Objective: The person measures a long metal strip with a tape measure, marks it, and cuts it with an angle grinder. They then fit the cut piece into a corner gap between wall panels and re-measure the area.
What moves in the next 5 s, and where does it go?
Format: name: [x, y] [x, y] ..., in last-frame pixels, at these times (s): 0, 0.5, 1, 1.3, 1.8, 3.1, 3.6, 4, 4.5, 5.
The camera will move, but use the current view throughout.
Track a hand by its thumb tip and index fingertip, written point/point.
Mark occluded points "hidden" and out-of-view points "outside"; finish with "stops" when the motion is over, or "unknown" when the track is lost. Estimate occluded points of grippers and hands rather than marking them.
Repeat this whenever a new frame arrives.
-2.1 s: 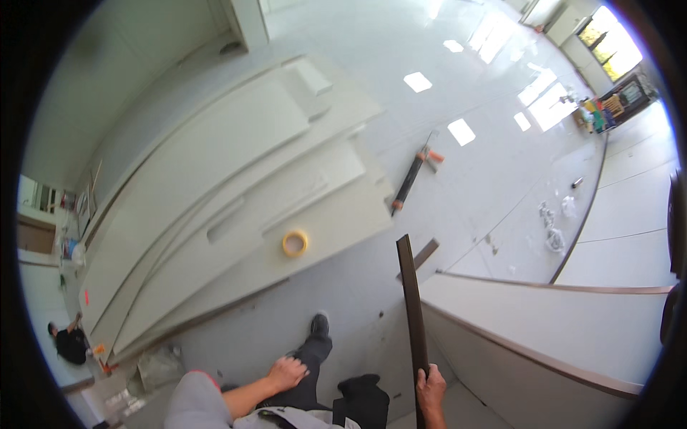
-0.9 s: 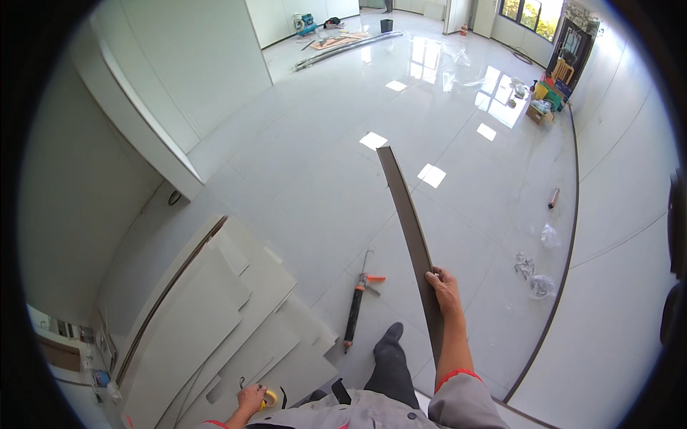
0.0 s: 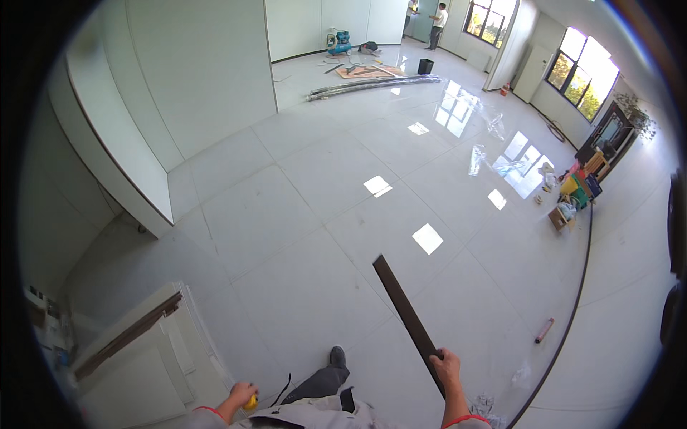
short dark brown metal strip: [415, 327] [422, 242] [392, 138] [375, 111] [363, 80] [357, 61] [351, 60] [345, 64] [340, 78] [336, 84]
yellow tape measure: [250, 402] [271, 251] [292, 191] [293, 100] hidden [303, 46] [320, 38] [329, 43] hidden hidden
left hand: [257, 392]/[254, 393] [277, 236]/[273, 245] [294, 185]/[293, 189] [294, 94]/[292, 100] [305, 114]/[302, 119] [306, 46]/[304, 48] [324, 39]/[321, 40] [332, 45]/[329, 45] stops
right hand: [432, 357]/[437, 353] [433, 253]/[436, 256] [398, 131]/[402, 135] [385, 106]/[388, 109] [364, 71]/[368, 73] [355, 55]/[356, 57] [350, 57]/[350, 58] [341, 61]/[341, 62] [335, 75]/[336, 76] [328, 79]/[329, 79]

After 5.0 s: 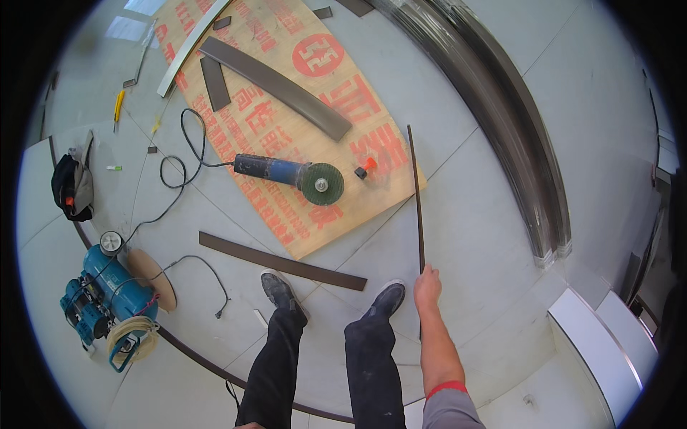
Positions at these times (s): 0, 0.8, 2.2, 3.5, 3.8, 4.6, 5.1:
short dark brown metal strip: [420, 231] [413, 255] [427, 255] stops
left hand: outside outside [43, 283]/[54, 291] unknown
right hand: [422, 277]/[426, 270] [419, 305]/[420, 301] [452, 379]/[459, 372] unknown

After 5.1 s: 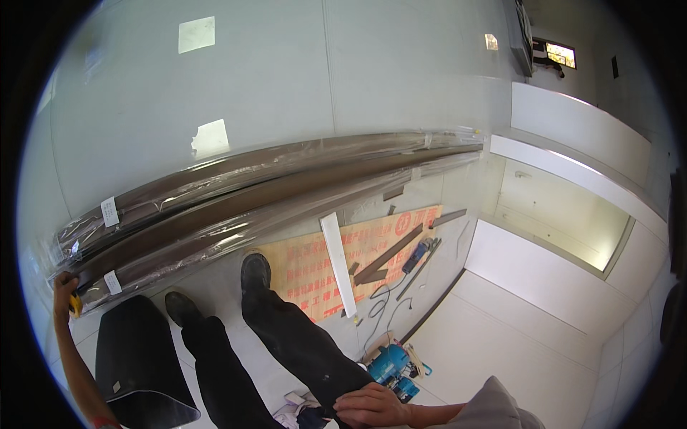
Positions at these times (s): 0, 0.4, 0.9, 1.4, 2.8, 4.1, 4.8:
yellow tape measure: [75, 305] hidden hidden hidden outside [308, 333] [305, 374]
long dark brown metal strip: [274, 193] [336, 202] [375, 277] [353, 299] [385, 318] [316, 252] [297, 228]
right hand: [343, 417]/[338, 413] [325, 414]/[323, 408] [388, 281]/[363, 277] [433, 341]/[435, 348] [434, 387]/[426, 386] [362, 285]/[358, 277] [379, 273]/[373, 265]

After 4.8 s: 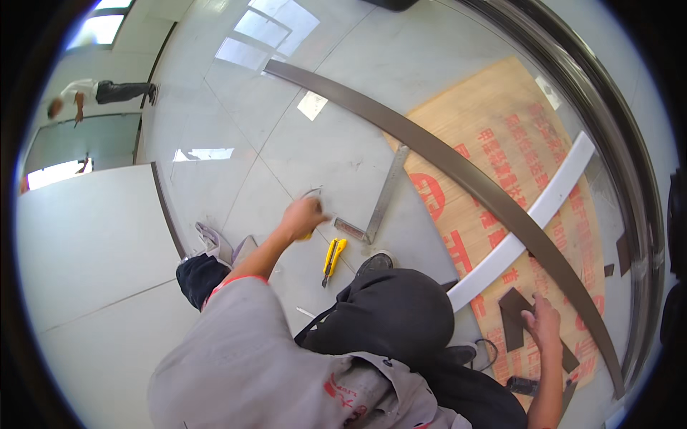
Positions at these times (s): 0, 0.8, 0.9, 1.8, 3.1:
yellow tape measure: [306, 233] hidden hidden [490, 189] [515, 283]
long dark brown metal strip: [505, 204] [505, 204] [505, 204] [540, 211] [460, 171]
left hand: [328, 220]/[318, 215] [335, 245]/[327, 235] [345, 243]/[337, 234] [518, 204]/[512, 199] [313, 101]/[321, 105]
right hand: [524, 318]/[536, 296] [487, 351]/[493, 346] [465, 355]/[469, 350] [418, 359]/[421, 363] [506, 258]/[509, 262]

